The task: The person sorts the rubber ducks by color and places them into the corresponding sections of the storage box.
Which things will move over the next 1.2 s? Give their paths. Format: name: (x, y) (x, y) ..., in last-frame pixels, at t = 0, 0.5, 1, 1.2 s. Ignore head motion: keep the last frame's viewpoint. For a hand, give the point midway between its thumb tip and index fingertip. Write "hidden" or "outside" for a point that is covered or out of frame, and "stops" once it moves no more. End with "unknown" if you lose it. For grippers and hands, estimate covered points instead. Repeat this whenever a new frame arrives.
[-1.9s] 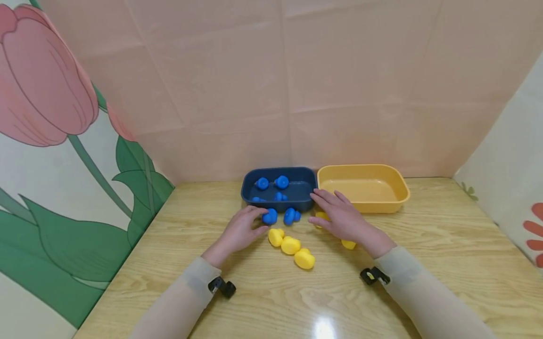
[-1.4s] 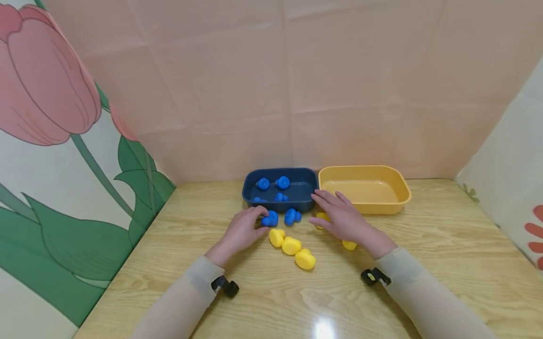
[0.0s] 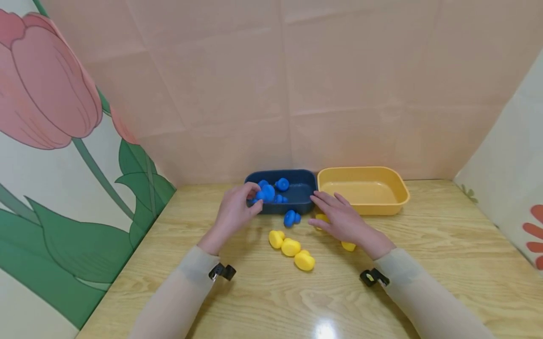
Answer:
blue rubber duck: (266, 193) (267, 181) stops
left hand: (272, 197) (273, 185) (275, 181) (276, 180)

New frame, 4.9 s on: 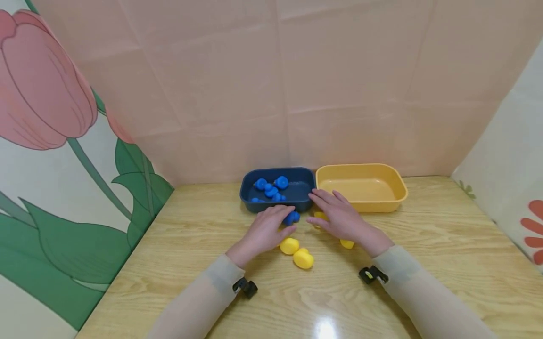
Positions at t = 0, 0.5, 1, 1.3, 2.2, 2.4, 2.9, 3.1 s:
blue rubber duck: (292, 218) (293, 221) (293, 222) (292, 223) (286, 197) (285, 189) (284, 178) (283, 178)
left hand: (305, 218) (307, 220) (305, 223) (304, 223) (298, 198) (297, 189) (296, 178) (296, 177)

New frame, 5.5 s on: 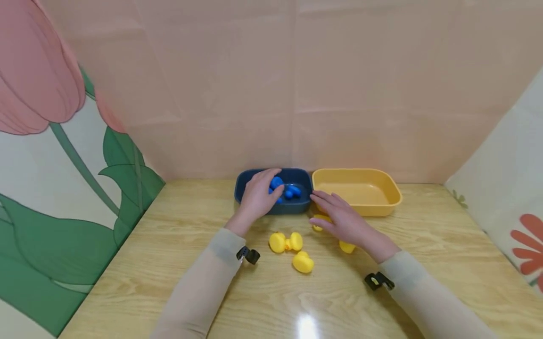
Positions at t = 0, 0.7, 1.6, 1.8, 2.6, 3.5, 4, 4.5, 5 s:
yellow rubber duck: (277, 242) (277, 242) (277, 242) (277, 242) (277, 242) (275, 241) (274, 227) (299, 192) (318, 183)
left hand: (292, 178) (298, 184) (291, 208) (288, 217) (289, 240) (290, 241) (286, 230) (311, 194) (329, 183)
right hand: (320, 209) (354, 207) (391, 203) stops

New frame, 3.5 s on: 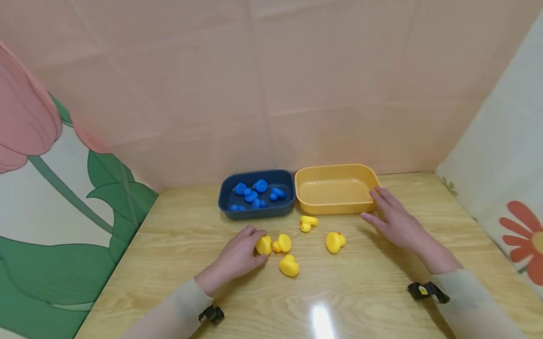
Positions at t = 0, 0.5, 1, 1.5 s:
yellow rubber duck: (264, 245) (260, 233) (282, 197) (301, 186)
left hand: (277, 245) (271, 235) (293, 199) (311, 184)

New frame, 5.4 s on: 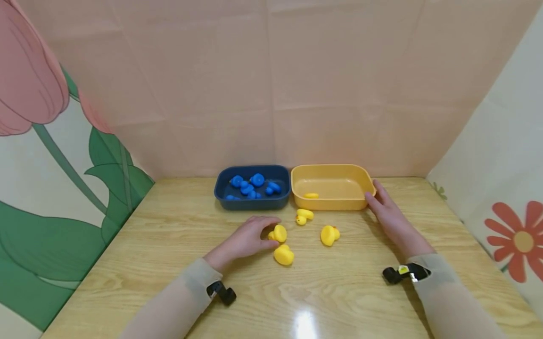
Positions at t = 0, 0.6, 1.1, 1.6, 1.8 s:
yellow rubber duck: (278, 234) (279, 233) (277, 227) (282, 204) (285, 194)
left hand: (290, 233) (290, 234) (290, 227) (294, 204) (297, 194)

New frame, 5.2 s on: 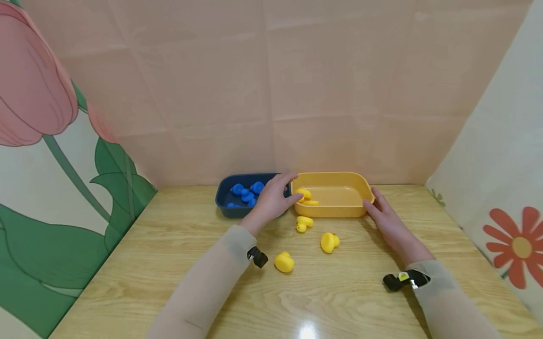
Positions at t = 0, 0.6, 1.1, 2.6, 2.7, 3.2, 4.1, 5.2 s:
yellow rubber duck: (284, 262) (284, 262) (284, 262) (285, 262) (285, 262) (285, 262) (285, 257) (298, 199)
left hand: (310, 185) (301, 206) (300, 230) (299, 258) (299, 259) (298, 261) (299, 253) (314, 195)

